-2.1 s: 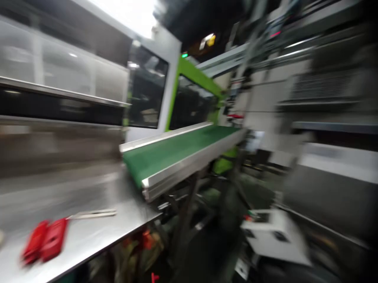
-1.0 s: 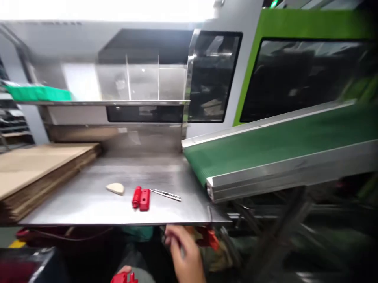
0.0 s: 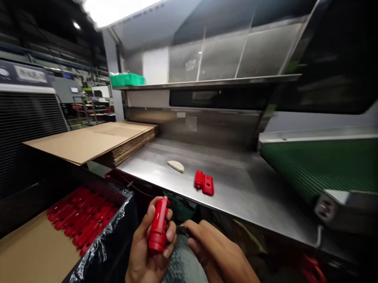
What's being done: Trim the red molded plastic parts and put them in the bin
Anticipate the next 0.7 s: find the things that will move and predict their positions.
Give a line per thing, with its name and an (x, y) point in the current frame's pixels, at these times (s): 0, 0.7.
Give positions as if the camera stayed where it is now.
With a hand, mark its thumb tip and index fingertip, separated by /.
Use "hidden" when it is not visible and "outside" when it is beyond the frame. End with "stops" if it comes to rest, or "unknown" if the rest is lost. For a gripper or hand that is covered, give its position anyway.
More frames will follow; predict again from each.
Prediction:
red molded plastic part: (158, 225) (167, 236)
left hand: (153, 207)/(162, 201) (159, 213)/(169, 206)

